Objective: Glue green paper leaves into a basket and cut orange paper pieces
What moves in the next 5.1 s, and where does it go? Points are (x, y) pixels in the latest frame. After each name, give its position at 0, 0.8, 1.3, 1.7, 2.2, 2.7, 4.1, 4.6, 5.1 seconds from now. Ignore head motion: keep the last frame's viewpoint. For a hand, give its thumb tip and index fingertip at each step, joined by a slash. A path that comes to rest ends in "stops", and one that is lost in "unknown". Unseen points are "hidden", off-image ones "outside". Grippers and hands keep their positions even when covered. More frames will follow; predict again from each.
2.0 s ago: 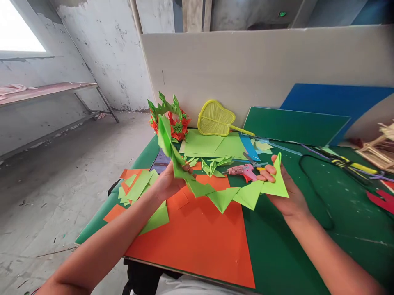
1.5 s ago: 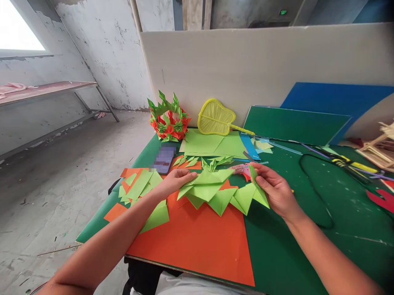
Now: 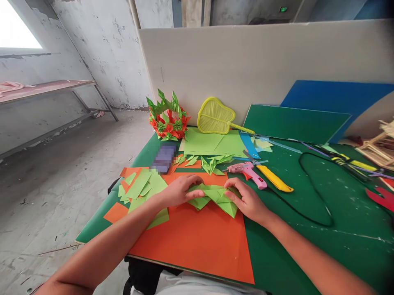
green folded paper band: (214, 197) (214, 197) (214, 197) (215, 198) (215, 200) (216, 201) (226, 201) stops
pink hot glue gun: (247, 170) (247, 170) (247, 170) (247, 170) (247, 170) (247, 170) (246, 170) (232, 176) (231, 181)
left hand: (205, 194)/(204, 187) (201, 196)/(206, 184) (201, 193)/(202, 184) (204, 202)/(207, 189) (213, 202)/(205, 191) (213, 200)/(206, 193) (209, 195)/(208, 198) (207, 192)/(208, 191) (206, 192)/(207, 192)
right hand: (227, 192)/(225, 189) (227, 192)/(224, 194) (226, 191)/(226, 191) (228, 189)/(228, 190) (228, 189)/(223, 192) (228, 190)/(222, 193) (243, 175)/(251, 171) (238, 183)/(239, 173) (246, 183)/(235, 174)

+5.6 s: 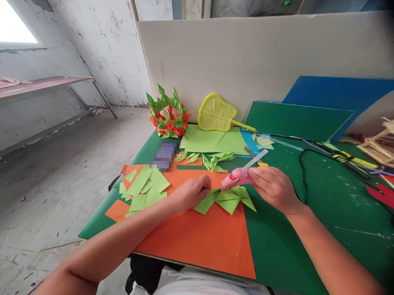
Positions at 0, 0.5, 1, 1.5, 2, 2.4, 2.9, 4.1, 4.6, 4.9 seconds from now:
pink hot glue gun: (236, 178) (236, 177) (230, 182) (237, 179) (260, 159) (261, 160) (254, 165) (258, 165) stops
left hand: (207, 189)/(208, 189) (206, 190)/(208, 190) (207, 188)/(208, 190) (206, 189)/(208, 189) (211, 196)/(210, 197) (212, 199)/(210, 203) (210, 200)/(209, 205) (211, 201)/(211, 203) (211, 201)/(215, 203) (212, 205)/(214, 200)
right hand: (252, 180)/(242, 174) (246, 183)/(243, 170) (242, 185)/(235, 174) (247, 182)/(242, 171) (265, 166)/(265, 167) (265, 166)/(267, 171) (257, 169)/(263, 167) (228, 201)/(222, 202) (226, 201)/(218, 198) (228, 201)/(216, 194)

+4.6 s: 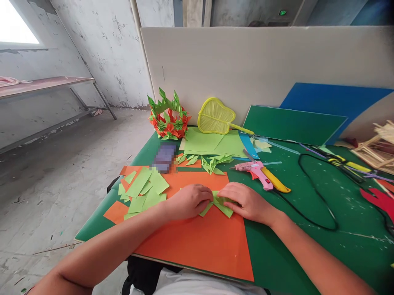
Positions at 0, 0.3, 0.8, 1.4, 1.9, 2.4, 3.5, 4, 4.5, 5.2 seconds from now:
green folded paper band: (218, 202) (218, 201) (220, 189) (213, 185) (197, 155) (174, 139) (169, 137) (166, 135) stops
bunch of folded green paper leaves: (214, 164) (214, 164) (214, 164) (214, 164) (214, 164) (211, 163) (204, 164) (203, 168) (209, 200) (209, 200)
left hand: (210, 202)/(214, 204) (211, 206)/(213, 202) (207, 186)/(206, 172) (199, 174)/(200, 169) (180, 153)/(190, 154) (167, 145)/(177, 143) (160, 142)/(170, 139) (158, 142)/(169, 137) stops
right hand: (225, 203)/(217, 200) (227, 202)/(216, 196) (249, 177)/(236, 169) (239, 179)/(235, 171) (231, 178)/(223, 164) (222, 165)/(213, 156) (205, 173)/(202, 162) (213, 171)/(209, 167) (205, 169)/(199, 166) (226, 163)/(222, 163)

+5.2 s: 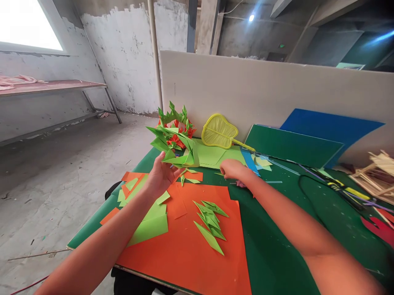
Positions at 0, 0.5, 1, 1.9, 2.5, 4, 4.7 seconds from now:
green folded paper band: (174, 146) (175, 147) (185, 148) (212, 160) (212, 160) (209, 161) (207, 180)
left hand: (166, 152)/(177, 149) (166, 151)/(177, 149) (177, 150)/(186, 150) (204, 166)/(202, 167) (188, 173)/(194, 170) (196, 185)/(201, 184) (201, 198)/(212, 177)
right hand: (228, 179)/(225, 178) (201, 175)/(197, 177) (188, 173)/(181, 173) (218, 185)/(208, 187) (210, 184)/(203, 186) (227, 171)/(219, 165) (217, 202)/(211, 185)

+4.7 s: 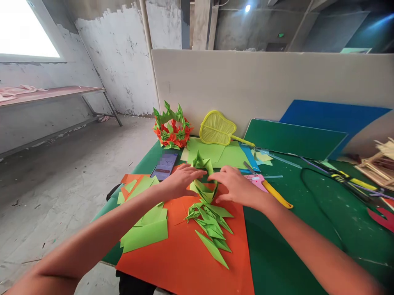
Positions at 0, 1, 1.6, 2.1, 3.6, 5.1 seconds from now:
pink hot glue gun: (257, 180) (257, 180) (257, 180) (257, 180) (259, 181) (247, 187)
small folded green paper leaf: hidden hidden hidden hidden (191, 204) (202, 177)
left hand: (199, 196)/(209, 175) (188, 177)/(194, 178) (188, 177)/(195, 173) (188, 183)/(194, 175) (195, 206)/(196, 205) (208, 179)/(207, 180)
right hand: (215, 199)/(208, 183) (221, 187)/(222, 184) (226, 193)/(225, 183) (226, 188)/(227, 182) (266, 191)/(268, 189) (241, 197)/(250, 202)

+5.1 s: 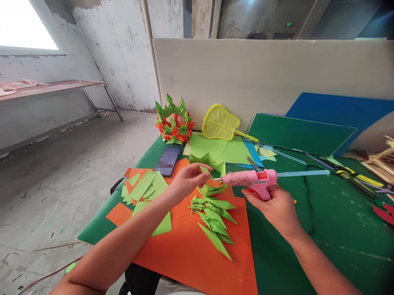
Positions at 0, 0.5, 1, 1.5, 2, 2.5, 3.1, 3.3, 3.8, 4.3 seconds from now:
small folded green paper leaf: (206, 171) (210, 180) (209, 179) (208, 178) (207, 175) (206, 175) (205, 177) (205, 172) (210, 182) (213, 188)
left hand: (211, 173)/(210, 174) (213, 173)/(208, 183) (211, 173)/(209, 180) (209, 170)/(206, 179) (206, 167)/(206, 173) (207, 167)/(206, 169) (208, 172)/(205, 168) (208, 175)/(204, 170) (200, 164)/(200, 171) (197, 183)/(189, 192)
right hand: (245, 191)/(253, 196) (245, 191)/(254, 199) (246, 192)/(254, 200) (249, 193)/(258, 202) (258, 184)/(255, 184) (258, 182)/(268, 194) (233, 176)/(229, 177) (206, 175)/(206, 173) (209, 180)/(210, 182) (212, 186)/(212, 188)

